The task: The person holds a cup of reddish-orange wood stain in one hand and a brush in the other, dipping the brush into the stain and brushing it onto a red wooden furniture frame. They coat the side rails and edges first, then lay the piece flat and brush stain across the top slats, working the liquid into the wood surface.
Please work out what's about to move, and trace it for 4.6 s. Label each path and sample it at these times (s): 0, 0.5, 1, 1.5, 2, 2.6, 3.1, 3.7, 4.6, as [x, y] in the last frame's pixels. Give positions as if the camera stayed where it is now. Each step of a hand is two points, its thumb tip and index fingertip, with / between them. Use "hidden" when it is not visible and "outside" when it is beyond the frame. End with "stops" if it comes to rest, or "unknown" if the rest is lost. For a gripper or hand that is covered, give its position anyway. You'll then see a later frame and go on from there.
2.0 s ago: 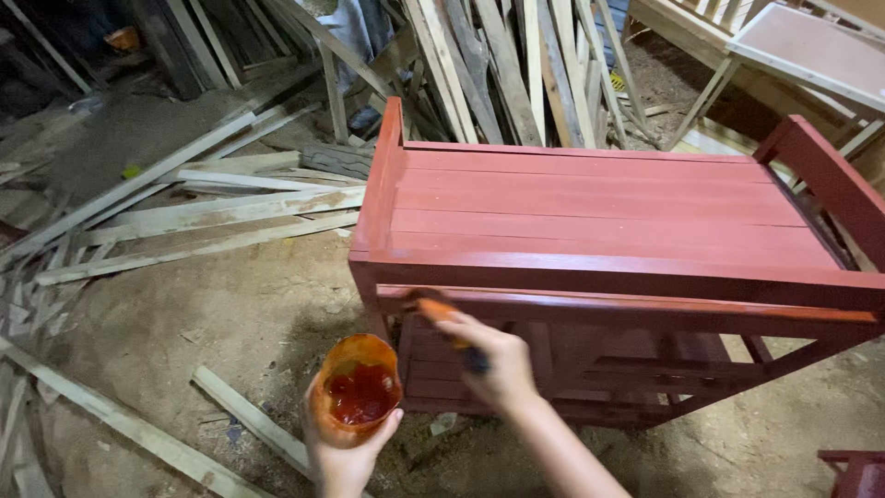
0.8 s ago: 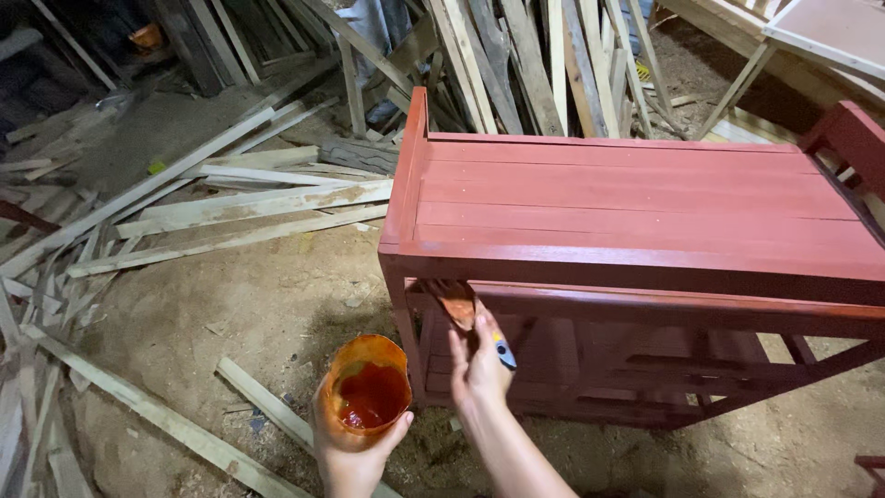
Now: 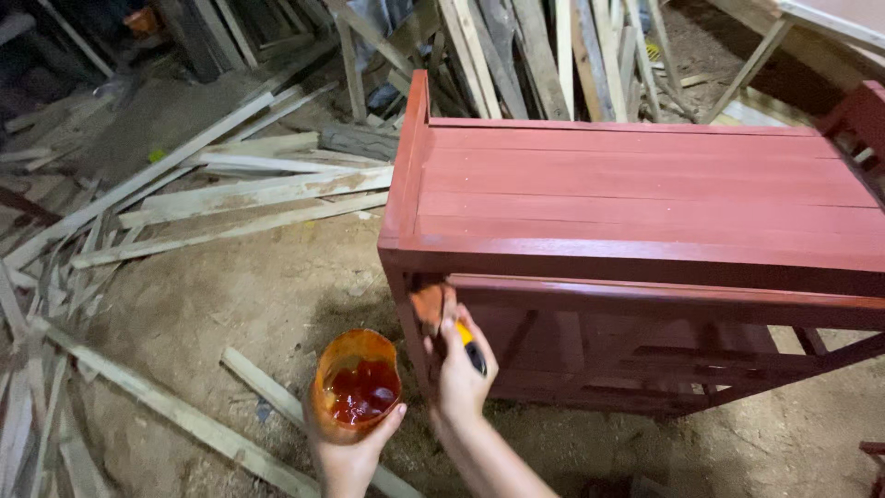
orange plastic cup: [357, 386] [362, 382] [367, 376] [381, 372] [384, 372] [472, 356] [460, 361] [431, 370] [566, 361]
paintbrush with yellow and black handle: [451, 322] [451, 319] [457, 317] [464, 312] [460, 315] [747, 335] [540, 326] [527, 328] [819, 353]
left hand: [401, 407]/[333, 369] [405, 400]/[338, 365] [411, 399]/[346, 359] [423, 395]/[360, 352] [426, 397]/[363, 353] [515, 383]/[456, 330] [502, 387]/[433, 342] [477, 389]/[411, 352] [601, 397]/[539, 331]
right hand: [452, 323]/[456, 309] [450, 317]/[458, 301] [467, 314]/[468, 304] [463, 313]/[470, 297] [456, 315]/[461, 298] [744, 337]/[757, 319] [560, 361]/[533, 336] [531, 356]/[515, 329] [829, 383]/[815, 345]

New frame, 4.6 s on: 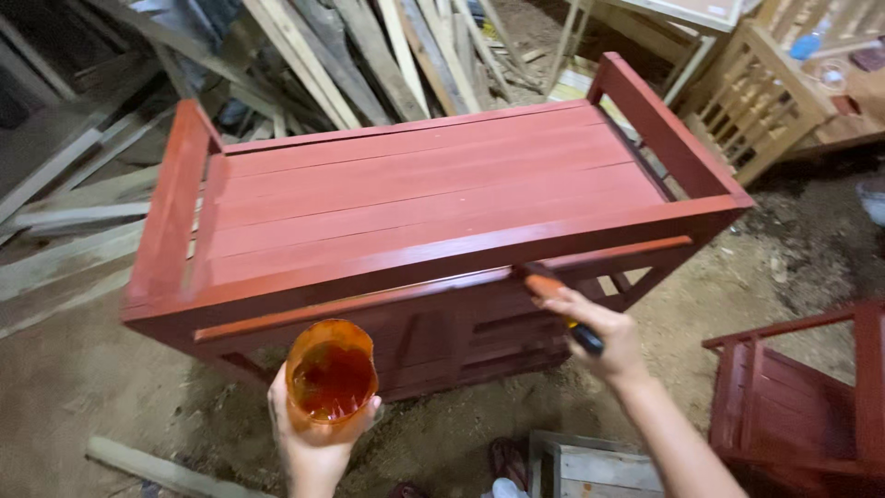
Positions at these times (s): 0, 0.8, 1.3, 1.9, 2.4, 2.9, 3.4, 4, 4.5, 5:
orange plastic cup: [332, 379] [510, 333] [548, 331] [571, 322] [577, 334] [580, 348] [595, 348] [621, 325] [591, 338] [585, 339]
paintbrush with yellow and black handle: [560, 306] [574, 304] [687, 282] [673, 314] [786, 366] [664, 381] [698, 385] [812, 360] [753, 299] [751, 307]
left hand: [376, 403]/[296, 358] [535, 365]/[485, 297] [573, 365]/[520, 289] [594, 359]/[547, 279] [585, 367]/[551, 284] [584, 384]/[560, 290] [586, 382]/[568, 295] [633, 366]/[595, 276] [608, 376]/[568, 288] [604, 383]/[562, 290]
right hand: [574, 329]/[552, 301] [592, 329]/[570, 305] [689, 295]/[675, 271] [671, 326]/[673, 307] [802, 384]/[808, 354] [659, 394]/[659, 361] [699, 403]/[691, 368] [844, 378]/[848, 371] [765, 301]/[766, 305] [765, 303]/[762, 311]

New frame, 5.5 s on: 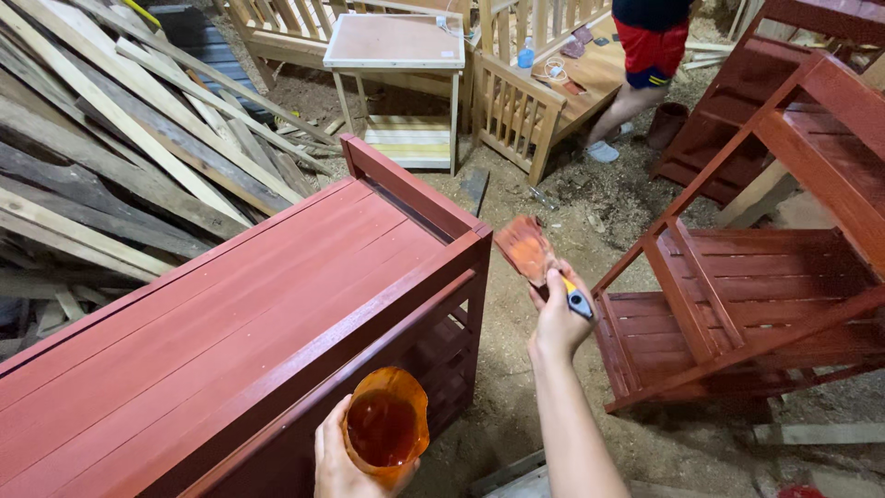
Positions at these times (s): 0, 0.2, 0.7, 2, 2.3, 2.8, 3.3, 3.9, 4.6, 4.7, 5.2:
orange plastic cup: [386, 423] [371, 435] [315, 456] [366, 441] [356, 441] [339, 456] outside outside outside outside outside
paintbrush with yellow and black handle: [545, 268] [510, 280] [454, 340] [505, 296] [494, 310] [496, 299] [370, 405] [449, 318] [325, 420] [263, 486] outside
left hand: [419, 458]/[345, 390] [402, 468]/[328, 404] [354, 481]/[321, 418] [403, 471]/[334, 407] [395, 460]/[330, 410] [373, 482]/[326, 421] outside/[249, 466] outside outside outside outside
right hand: [555, 271]/[559, 264] [507, 285]/[512, 272] [462, 356]/[455, 338] [503, 309]/[512, 289] [493, 319]/[502, 300] [493, 306]/[504, 290] [365, 425]/[370, 398] [457, 321]/[457, 308] [318, 437]/[322, 409] outside/[261, 468] outside

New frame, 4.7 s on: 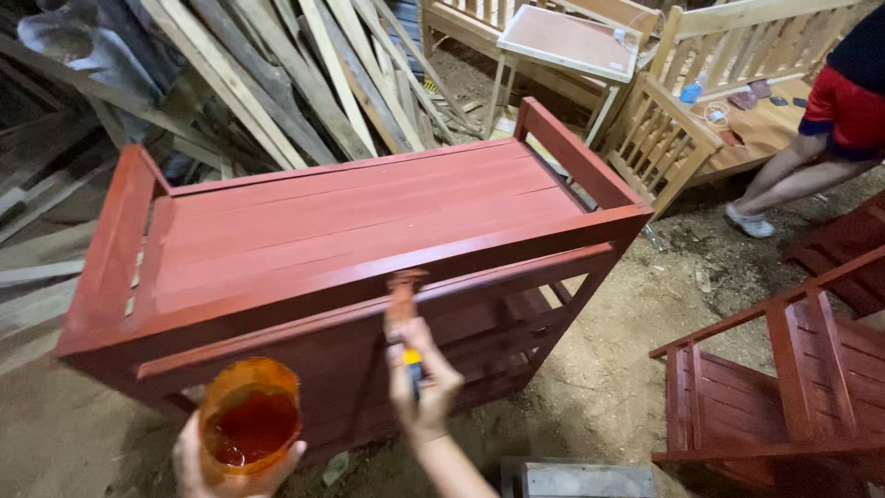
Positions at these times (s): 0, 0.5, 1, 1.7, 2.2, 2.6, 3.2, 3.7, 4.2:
orange plastic cup: [250, 421] [165, 464] [291, 374] [365, 330] [356, 327] [300, 345] [207, 394] [170, 409] [144, 433]
paintbrush with yellow and black handle: [407, 336] [273, 352] [510, 269] [568, 247] [435, 300] [364, 316] [269, 280] [269, 294] [145, 329]
left hand: [295, 444]/[246, 388] [236, 473]/[177, 421] [340, 401]/[252, 360] [401, 364]/[321, 305] [385, 367]/[307, 297] [336, 372]/[243, 323] [255, 410]/[146, 408] [227, 422]/[106, 431] [198, 446]/[78, 458]
right hand: [400, 347]/[409, 323] [283, 364]/[270, 347] [518, 277]/[515, 262] [576, 255]/[578, 239] [442, 309]/[433, 296] [372, 334]/[357, 315] [282, 289]/[263, 277] [292, 296]/[262, 298] [171, 328]/[140, 332]

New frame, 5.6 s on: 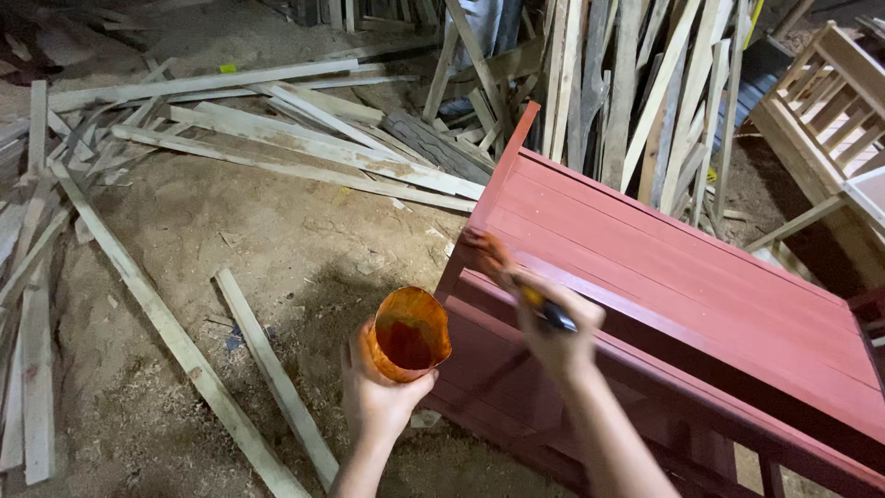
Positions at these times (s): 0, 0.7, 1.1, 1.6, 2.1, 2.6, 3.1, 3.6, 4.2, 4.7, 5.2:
orange plastic cup: [407, 335] [410, 323] [410, 332] [407, 338] [403, 337] [410, 335] [389, 335] [373, 337] [370, 334] [378, 332] [383, 328]
paintbrush with yellow and black handle: [516, 281] [579, 339] [515, 306] [493, 302] [491, 309] [590, 313] [475, 292] [463, 340] [465, 318] [470, 306] [491, 296]
left hand: [432, 372]/[371, 317] [434, 362]/[379, 309] [432, 371]/[379, 317] [432, 374]/[379, 325] [427, 374]/[370, 325] [437, 373]/[379, 322] [421, 368]/[365, 327] [403, 369]/[341, 326] [403, 368]/[340, 323] [407, 366]/[352, 320] [410, 364]/[352, 320]
right hand: [518, 289]/[519, 276] [577, 349]/[585, 334] [517, 312]/[517, 299] [509, 327]/[494, 317] [508, 340]/[493, 330] [588, 326]/[599, 312] [495, 321]/[479, 299] [479, 360]/[459, 342] [478, 333]/[464, 322] [481, 329]/[468, 313] [509, 313]/[494, 301]

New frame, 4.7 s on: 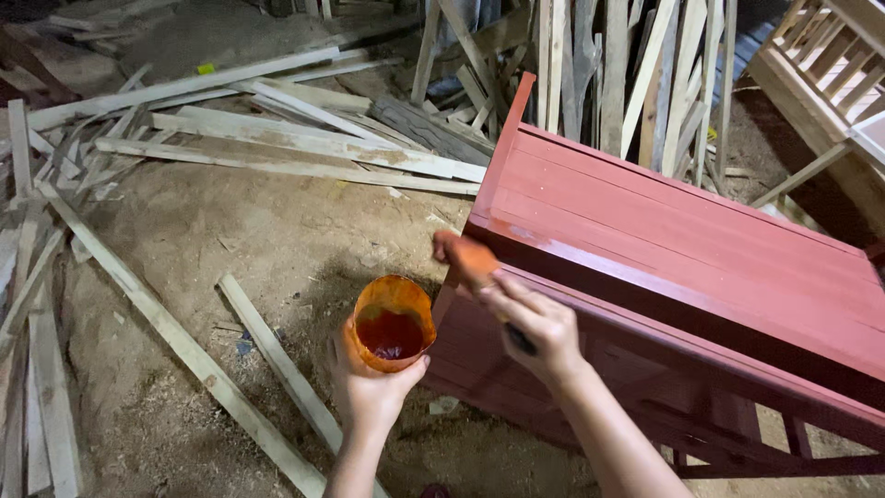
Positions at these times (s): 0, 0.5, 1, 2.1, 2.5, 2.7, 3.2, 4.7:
orange plastic cup: [391, 324] [396, 320] [439, 316] [524, 369] [456, 345] [468, 354] [617, 396] [705, 389]
paintbrush with yellow and black handle: [485, 288] [508, 276] [543, 295] [755, 435] [570, 384] [621, 381] outside outside
left hand: [425, 356]/[363, 314] [428, 354]/[363, 314] [468, 355]/[409, 301] [548, 419]/[510, 341] [491, 390]/[457, 326] [499, 397]/[465, 337] [641, 452]/[600, 366] [742, 452]/[680, 358]
right hand: [499, 312]/[485, 295] [528, 292]/[512, 280] [541, 311]/[545, 295] [731, 441]/[746, 431] [565, 404]/[585, 386] [613, 399]/[623, 384] outside outside

